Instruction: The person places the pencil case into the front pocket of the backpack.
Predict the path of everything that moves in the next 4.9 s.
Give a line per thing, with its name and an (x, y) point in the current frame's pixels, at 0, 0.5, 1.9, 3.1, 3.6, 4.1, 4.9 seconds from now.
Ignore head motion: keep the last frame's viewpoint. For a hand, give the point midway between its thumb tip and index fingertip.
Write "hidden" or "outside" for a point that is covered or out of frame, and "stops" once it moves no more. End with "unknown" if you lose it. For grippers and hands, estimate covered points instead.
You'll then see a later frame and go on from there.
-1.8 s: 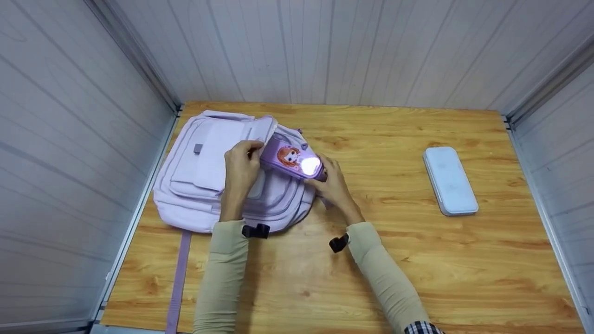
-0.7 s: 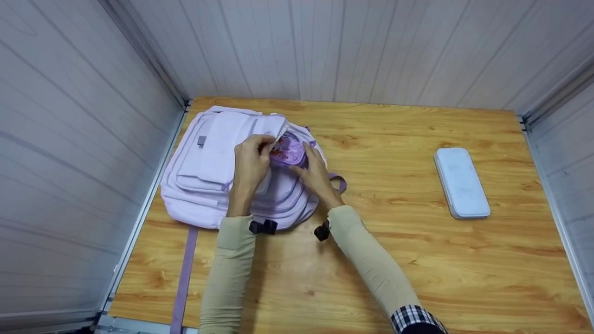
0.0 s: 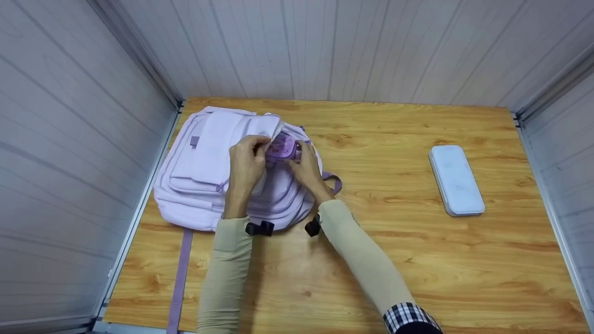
right hand: (289, 148) (285, 148) (280, 149) (319, 171) (346, 184) (372, 190) (424, 199)

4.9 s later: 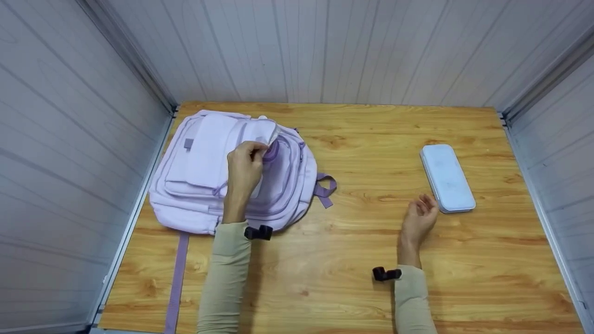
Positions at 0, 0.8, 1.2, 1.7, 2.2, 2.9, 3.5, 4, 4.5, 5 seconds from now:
light blue pencil case: (448, 178) (448, 178) (448, 178) (448, 177) (449, 178) (448, 179) (446, 179) (443, 175) (432, 169) (413, 166)
right hand: (416, 197) (454, 211) (458, 205) (457, 200) (458, 198) (456, 201) (455, 200) (450, 197) (440, 191) (430, 190)

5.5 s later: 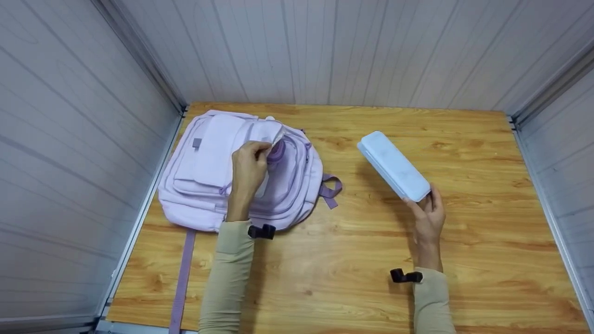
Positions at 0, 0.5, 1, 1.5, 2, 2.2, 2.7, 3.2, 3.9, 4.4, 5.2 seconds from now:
light blue pencil case: (394, 167) (365, 170) (335, 177) (305, 186) (290, 187) (289, 186) (283, 184) (281, 183) (276, 181) stops
right hand: (416, 188) (391, 189) (364, 192) (336, 194) (319, 191) (316, 190) (302, 187) (296, 185) (282, 181) (279, 180) (271, 179)

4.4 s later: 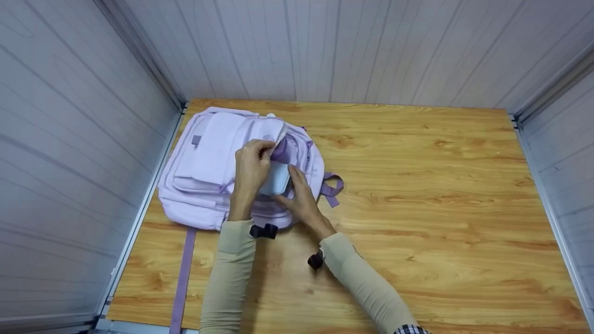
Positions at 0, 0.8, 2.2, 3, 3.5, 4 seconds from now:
left hand: (268, 144) (271, 144) (270, 145) (271, 147) (279, 157) (287, 170)
right hand: (280, 178) (272, 177) (264, 172) (277, 176) (305, 181) (314, 186)

